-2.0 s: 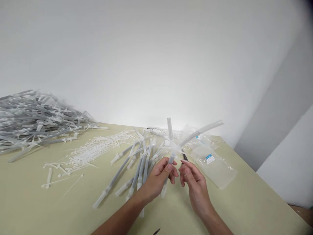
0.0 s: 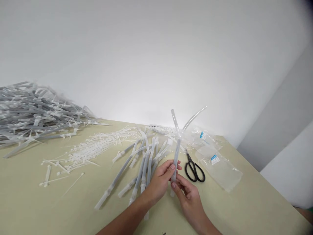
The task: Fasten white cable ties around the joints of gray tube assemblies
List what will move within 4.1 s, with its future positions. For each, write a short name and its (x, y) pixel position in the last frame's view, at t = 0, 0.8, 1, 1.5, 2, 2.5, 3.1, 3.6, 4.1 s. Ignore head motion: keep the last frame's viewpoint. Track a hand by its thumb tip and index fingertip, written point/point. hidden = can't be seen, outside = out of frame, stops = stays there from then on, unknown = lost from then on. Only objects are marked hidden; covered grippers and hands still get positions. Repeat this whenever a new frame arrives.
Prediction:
Y-shaped gray tube assembly: (178, 149) (176, 149) (174, 148) (166, 156) (159, 155) (158, 153) (161, 151) (161, 150) (158, 151)
left hand: (175, 164)/(181, 165) (177, 164)/(180, 166) (176, 164)/(178, 162) (167, 156)/(170, 153) (160, 152)/(161, 149) (158, 150)/(160, 147) (162, 152)/(165, 147) (169, 160)/(170, 152) (158, 152)/(161, 149)
right hand: (173, 183)/(169, 172) (174, 183)/(169, 173) (174, 182)/(168, 173) (164, 195)/(160, 195) (166, 194)/(158, 190) (167, 193)/(163, 191) (169, 193)/(165, 189) (168, 191)/(177, 187) (166, 192)/(163, 194)

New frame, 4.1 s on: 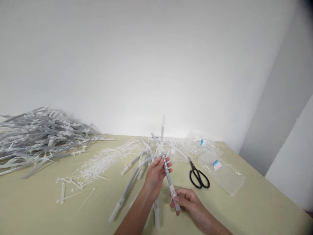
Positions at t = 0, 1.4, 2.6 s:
left hand: (164, 160)/(166, 157) (160, 159)/(160, 155) (160, 158)/(160, 157)
right hand: (175, 196)/(172, 199) (170, 195)/(167, 194) (175, 191)/(173, 191)

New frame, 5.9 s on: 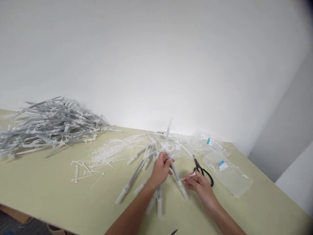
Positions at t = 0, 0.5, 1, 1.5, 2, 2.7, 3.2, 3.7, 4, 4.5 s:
Y-shaped gray tube assembly: (170, 160) (169, 158) (169, 157) (169, 156) (170, 157) (171, 157) (173, 157) (176, 156) (179, 153) (186, 151)
white cable tie: (188, 176) (184, 177) (183, 179) (180, 182) (182, 183) (184, 183) (185, 186) (186, 186) (187, 181) (193, 178)
left hand: (173, 159)/(170, 158) (171, 155)/(168, 154) (170, 155)/(167, 154) (171, 154)/(168, 153) (172, 155)/(169, 155) (173, 155)/(170, 156) (174, 157)/(173, 155) (177, 157)/(176, 153) (184, 165)/(185, 160) (192, 178)/(193, 180)
right hand: (186, 176)/(189, 179) (187, 176)/(184, 179) (190, 174)/(185, 179) (187, 180)/(183, 179) (189, 178)/(185, 180) (189, 178)/(186, 181) (186, 182)/(183, 179) (187, 181)/(182, 177) (191, 178)/(186, 173) (196, 173)/(192, 170)

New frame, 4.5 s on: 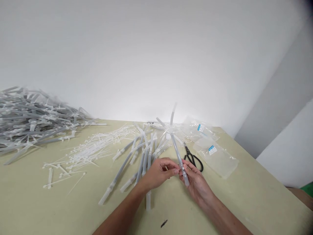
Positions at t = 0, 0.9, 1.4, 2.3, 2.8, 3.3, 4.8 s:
Y-shaped gray tube assembly: (174, 142) (170, 144) (170, 144) (169, 145) (171, 143) (171, 143) (167, 146)
white cable tie: (181, 170) (178, 170) (178, 171) (179, 172) (179, 169) (181, 170) (176, 167)
left hand: (180, 171)/(181, 173) (179, 173)/(180, 178) (180, 173)/(180, 178) (181, 171)/(178, 169) (180, 170)/(178, 164) (181, 171)/(185, 167) (175, 164)/(170, 172)

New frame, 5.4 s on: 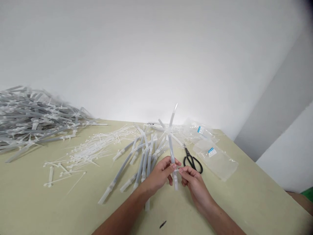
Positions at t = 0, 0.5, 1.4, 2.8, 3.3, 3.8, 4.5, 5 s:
Y-shaped gray tube assembly: (171, 144) (173, 143) (176, 143) (183, 146) (184, 144) (178, 140) (193, 151) (192, 151)
white cable tie: (177, 169) (179, 170) (177, 171) (180, 175) (181, 174) (182, 172) (187, 185) (188, 188)
left hand: (177, 165)/(181, 166) (180, 170)/(184, 161) (179, 170)/(183, 163) (186, 185)/(182, 161) (187, 184)/(188, 163) (181, 174)/(185, 159) (186, 184)/(194, 173) (190, 190)/(195, 180)
right hand: (180, 169)/(181, 177) (182, 169)/(181, 174) (179, 170)/(177, 173) (179, 173)/(181, 180) (181, 174)/(183, 182) (189, 164)/(181, 170) (196, 159)/(188, 153) (191, 163)/(186, 158)

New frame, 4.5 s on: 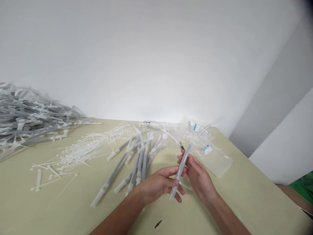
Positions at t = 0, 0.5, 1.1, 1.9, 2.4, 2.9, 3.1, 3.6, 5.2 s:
Y-shaped gray tube assembly: (188, 149) (187, 150) (184, 152) (188, 150) (189, 150) (190, 149) (185, 152) (176, 159) hidden
white cable tie: (182, 184) (183, 187) (182, 188) (185, 182) (187, 181) (181, 181) (181, 185) (181, 195) hidden
left hand: (181, 184)/(189, 172) (186, 189)/(190, 178) (185, 189)/(190, 181) (183, 182)/(186, 185) (182, 180)/(187, 182) (181, 174)/(183, 175) (180, 173)/(184, 166) (183, 184)/(187, 180) unknown
right hand: (191, 157)/(184, 152) (186, 161)/(182, 157) (184, 162)/(182, 157) (188, 158)/(186, 154) (190, 156)/(187, 152) (188, 159)/(186, 152) (182, 161)/(177, 156) (179, 165)/(173, 160) (90, 168)/(93, 163)

